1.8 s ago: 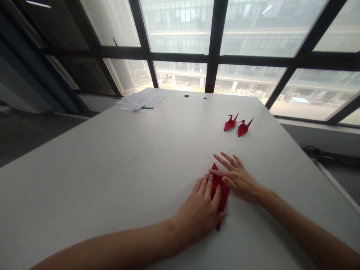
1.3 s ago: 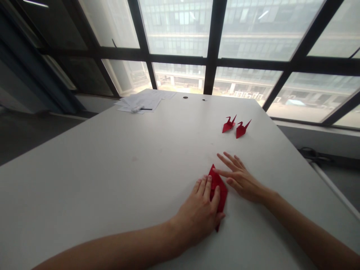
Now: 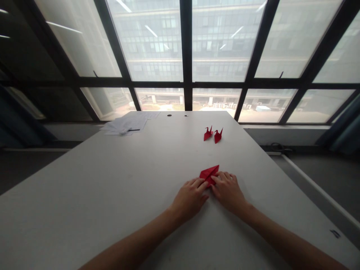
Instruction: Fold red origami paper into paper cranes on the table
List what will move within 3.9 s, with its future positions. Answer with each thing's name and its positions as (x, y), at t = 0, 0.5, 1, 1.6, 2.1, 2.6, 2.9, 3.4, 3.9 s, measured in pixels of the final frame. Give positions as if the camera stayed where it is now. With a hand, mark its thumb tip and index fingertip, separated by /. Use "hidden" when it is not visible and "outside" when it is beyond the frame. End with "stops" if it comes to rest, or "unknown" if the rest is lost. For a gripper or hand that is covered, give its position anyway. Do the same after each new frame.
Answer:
left hand: (205, 194)/(211, 185) (196, 174)/(200, 168) (201, 183)/(206, 182) (203, 184)/(206, 187) (204, 189)/(200, 175) (204, 186)/(209, 180) (205, 188)/(205, 180) (205, 194)/(205, 180) (208, 192)/(207, 190)
right hand: (214, 185)/(211, 178) (219, 174)/(223, 159) (216, 182)/(212, 179) (216, 181)/(212, 178) (216, 181)/(212, 178) (221, 177)/(214, 179) (215, 183)/(214, 178) stops

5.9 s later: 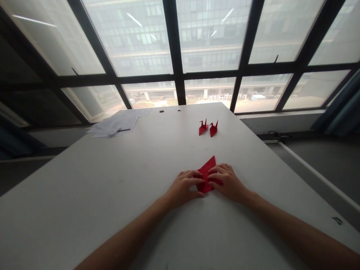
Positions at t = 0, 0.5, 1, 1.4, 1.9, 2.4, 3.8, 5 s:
partly folded red origami paper: (206, 177) (206, 176) (206, 176) (209, 175) (209, 178) (203, 176) (197, 175) (199, 173)
left hand: (204, 196)/(206, 184) (205, 198)/(205, 184) (201, 183)/(198, 174) (210, 197)/(211, 185) (211, 198)/(214, 184) (200, 179)/(207, 178) (189, 171)/(188, 154) (201, 188)/(200, 184)
right hand: (210, 182)/(208, 181) (208, 189)/(207, 191) (208, 185)/(211, 189) (215, 173)/(214, 174) (218, 169)/(217, 174) (218, 178)/(208, 179) (210, 187)/(202, 183) (210, 189)/(202, 183)

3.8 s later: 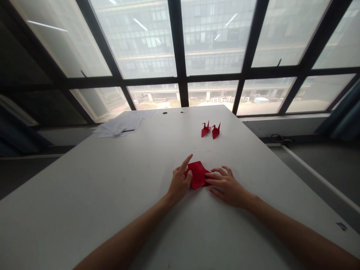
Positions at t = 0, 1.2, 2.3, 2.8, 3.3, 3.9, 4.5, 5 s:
partly folded red origami paper: (199, 176) (201, 174) (205, 175) (204, 173) (200, 174) (206, 175) (208, 178) (210, 177)
left hand: (191, 172)/(191, 155) (203, 189)/(202, 185) (205, 186)/(207, 180) (207, 186)/(206, 176) (195, 170)/(198, 163) (202, 179)/(208, 172) (200, 180)/(209, 172) (206, 186)/(211, 173)
right hand: (211, 189)/(204, 184) (212, 190)/(204, 184) (213, 187)/(207, 187) (214, 188)/(207, 187) (213, 187)/(206, 187) (215, 181)/(209, 181) (219, 171)/(218, 171) (220, 171)/(216, 170)

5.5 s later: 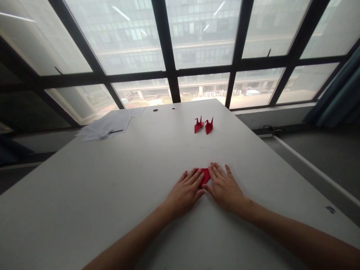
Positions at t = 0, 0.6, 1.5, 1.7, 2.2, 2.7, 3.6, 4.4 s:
partly folded red origami paper: (205, 177) (207, 182) (204, 189) (204, 189) (204, 189) (206, 190) (204, 185) (197, 192)
left hand: (204, 192)/(205, 174) (206, 192)/(210, 183) (198, 186)/(203, 172) (198, 187)/(200, 169) (199, 187)/(200, 169) (200, 187)/(203, 172) (197, 173)/(194, 162) (190, 169)/(193, 176)
right hand: (204, 185)/(207, 167) (214, 172)/(212, 173) (210, 182)/(199, 176) (211, 182)/(199, 174) (212, 182)/(200, 173) (208, 182)/(204, 170) (200, 175)/(199, 162) (193, 173)/(192, 178)

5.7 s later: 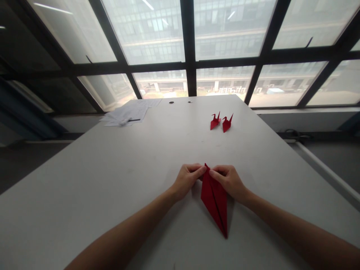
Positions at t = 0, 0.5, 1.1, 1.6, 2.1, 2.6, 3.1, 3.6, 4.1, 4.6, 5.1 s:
partly folded red origami paper: (214, 197) (212, 198) (214, 199) (215, 200) (215, 199) (213, 199) (213, 200) (214, 200) (209, 177) (214, 166) (215, 167)
left hand: (207, 167)/(208, 177) (207, 167)/(208, 175) (206, 166)/(210, 173) (204, 165)/(209, 173) (206, 167)/(205, 177) (206, 167)/(209, 174) (205, 166)/(209, 175) (207, 167)/(209, 176) (210, 172)/(210, 175) (211, 177)/(215, 161) (221, 202)/(221, 176)
right hand: (210, 172)/(209, 178) (206, 176)/(206, 181) (207, 177)/(210, 184) (207, 178)/(210, 185) (207, 178)/(210, 184) (206, 178)/(210, 185) (206, 178)/(210, 186) (206, 179)/(210, 186) (216, 159)/(213, 162) (219, 158)/(227, 146) (211, 176)/(207, 161)

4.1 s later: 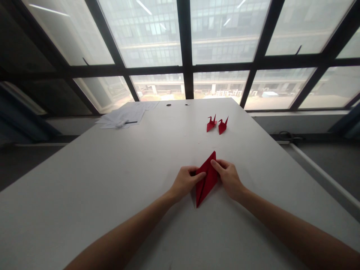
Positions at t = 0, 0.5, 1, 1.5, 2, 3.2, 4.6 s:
partly folded red origami paper: (206, 178) (210, 167) (211, 168) (209, 170) (204, 172) stops
left hand: (207, 173)/(207, 176) (208, 178)/(211, 162) (217, 203)/(217, 178) (198, 199)/(202, 175) (190, 187)/(197, 180) (196, 195)/(200, 183) (198, 202)/(195, 179)
right hand: (212, 161)/(209, 164) (216, 160)/(223, 148) (207, 177)/(204, 163) (210, 173)/(207, 161) (206, 179)/(200, 165) (211, 180)/(203, 180) (199, 192)/(198, 170)

